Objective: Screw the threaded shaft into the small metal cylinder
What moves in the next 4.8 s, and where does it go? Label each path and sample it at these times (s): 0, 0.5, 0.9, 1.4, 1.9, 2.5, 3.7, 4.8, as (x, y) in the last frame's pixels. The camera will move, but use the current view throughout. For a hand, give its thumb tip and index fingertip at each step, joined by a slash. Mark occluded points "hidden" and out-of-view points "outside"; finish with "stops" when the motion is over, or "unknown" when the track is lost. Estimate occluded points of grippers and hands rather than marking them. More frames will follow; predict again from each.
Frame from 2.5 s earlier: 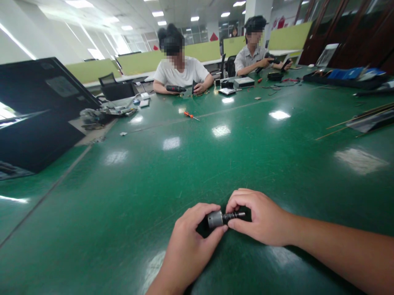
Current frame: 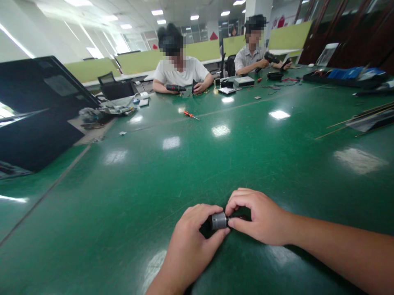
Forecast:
left hand: (223, 229)/(225, 216) (223, 229)/(225, 215) (224, 229)/(225, 215) (224, 229)/(225, 215) (223, 229)/(226, 215) (224, 228)/(226, 214) (222, 228)/(222, 205) (222, 226)/(216, 213)

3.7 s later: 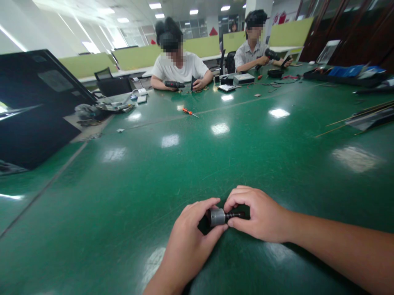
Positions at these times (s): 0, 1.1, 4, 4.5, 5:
left hand: (221, 226)/(220, 203) (220, 224)/(214, 211) unknown
right hand: (232, 221)/(227, 217) (226, 224)/(224, 220) outside/(227, 275) outside/(227, 276) (236, 218)/(223, 193)

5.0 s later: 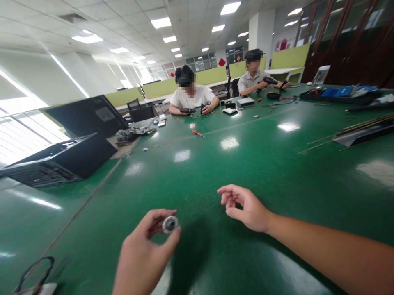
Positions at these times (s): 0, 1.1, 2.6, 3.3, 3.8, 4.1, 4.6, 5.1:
metal cylinder with threaded shaft: (171, 224) (216, 217) stops
left hand: (178, 229)/(172, 220) (214, 223)/(214, 211) stops
right hand: (225, 214)/(217, 196) (221, 220)/(219, 218) (222, 222)/(222, 218) (220, 218)/(223, 218) stops

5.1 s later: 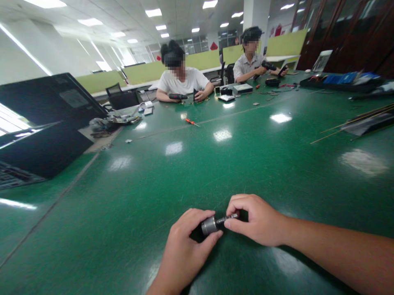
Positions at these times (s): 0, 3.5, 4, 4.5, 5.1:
right hand: (226, 225)/(231, 224) (241, 294)/(222, 276) outside/(222, 274) (234, 219)/(222, 201) (235, 223)/(221, 211)

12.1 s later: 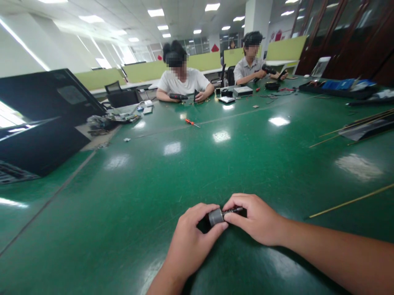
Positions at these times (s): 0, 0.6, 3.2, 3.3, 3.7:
metal cylinder with threaded shaft: (222, 215) (193, 199) hidden hidden hidden
left hand: (223, 224)/(222, 212) (185, 197)/(184, 192) unknown
right hand: (226, 216)/(224, 218) (224, 210)/(228, 222) outside/(219, 283) outside/(220, 281) outside/(222, 282)

